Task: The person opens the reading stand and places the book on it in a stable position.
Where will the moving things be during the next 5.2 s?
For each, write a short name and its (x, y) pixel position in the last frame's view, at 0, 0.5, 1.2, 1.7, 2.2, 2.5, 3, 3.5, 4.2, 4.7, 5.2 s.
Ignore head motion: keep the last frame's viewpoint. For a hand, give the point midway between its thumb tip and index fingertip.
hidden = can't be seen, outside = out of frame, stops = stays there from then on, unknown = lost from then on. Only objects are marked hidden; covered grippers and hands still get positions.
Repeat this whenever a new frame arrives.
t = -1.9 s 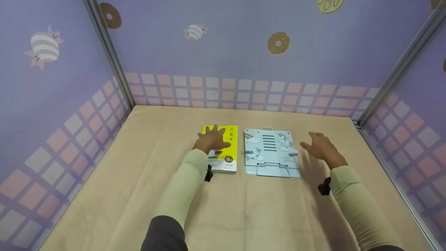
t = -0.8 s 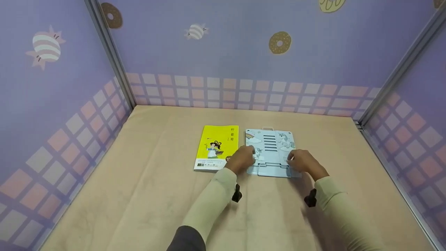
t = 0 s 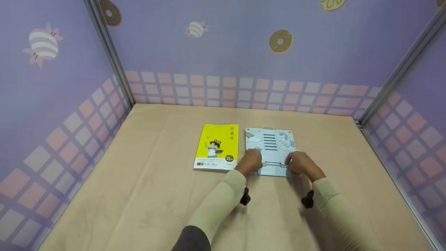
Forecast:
left hand: (256, 163) (258, 159) (257, 162) (258, 164) (258, 166) (256, 155) (247, 142) (250, 144) (250, 142) (246, 137) (246, 135)
right hand: (286, 165) (285, 166) (285, 165) (286, 165) (287, 168) (288, 161) (297, 148) (293, 151) (293, 151) (296, 147) (300, 145)

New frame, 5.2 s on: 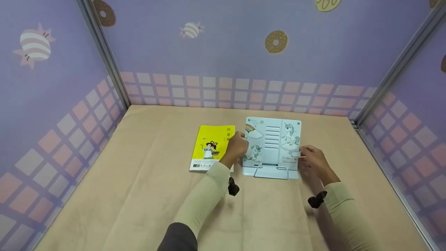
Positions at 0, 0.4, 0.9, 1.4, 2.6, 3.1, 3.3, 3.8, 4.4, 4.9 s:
light blue unicorn reading stand: (272, 144) (273, 145) (273, 145) (276, 146) (273, 147) (269, 147) (265, 146) (263, 147) stops
left hand: (243, 136) (244, 136) (245, 133) (252, 126) (263, 114) (265, 108) stops
right hand: (297, 146) (299, 145) (298, 146) (299, 149) (279, 159) (270, 159) (266, 158) (265, 157) (304, 161) (306, 167)

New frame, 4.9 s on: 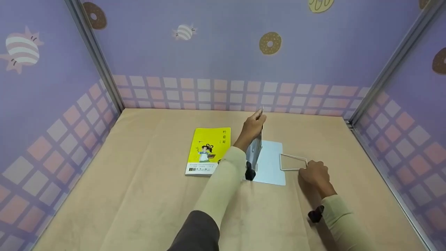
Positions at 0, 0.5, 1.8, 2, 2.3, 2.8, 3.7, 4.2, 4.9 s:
light blue unicorn reading stand: (256, 149) (256, 149) (259, 149) (261, 149) (263, 149) (272, 150) stops
left hand: (261, 108) (260, 108) (264, 109) (266, 110) (268, 113) (276, 118) (278, 118) (277, 117) (272, 116)
right hand: (303, 168) (302, 165) (272, 159) (272, 160) (271, 159) (273, 160) (269, 158) (266, 163) (266, 163)

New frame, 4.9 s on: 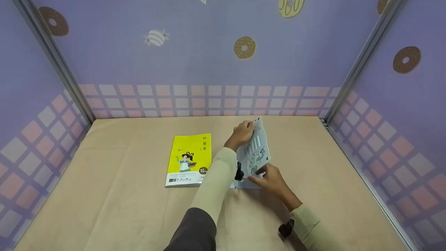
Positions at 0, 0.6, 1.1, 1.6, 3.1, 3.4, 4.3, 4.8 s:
light blue unicorn reading stand: (254, 153) (255, 154) (252, 152) (256, 151) (251, 152) (245, 157) stops
left hand: (251, 120) (243, 119) (237, 120) (232, 122) (224, 135) (215, 134) (169, 153) (173, 154)
right hand: (248, 168) (258, 167) (262, 168) (271, 163) (278, 141) (269, 133) (205, 157) (205, 162)

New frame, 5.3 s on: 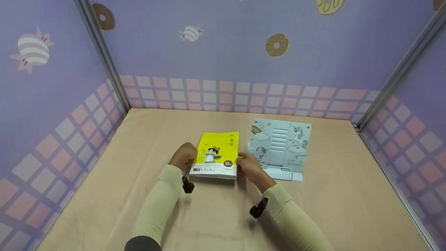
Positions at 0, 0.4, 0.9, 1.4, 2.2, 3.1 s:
yellow book: (217, 153) (215, 155) (220, 141) (239, 128) (275, 121) hidden
left hand: (191, 155) (190, 156) (197, 143) (215, 128) (246, 122) unknown
right hand: (234, 154) (232, 155) (238, 143) (259, 131) (295, 124) unknown

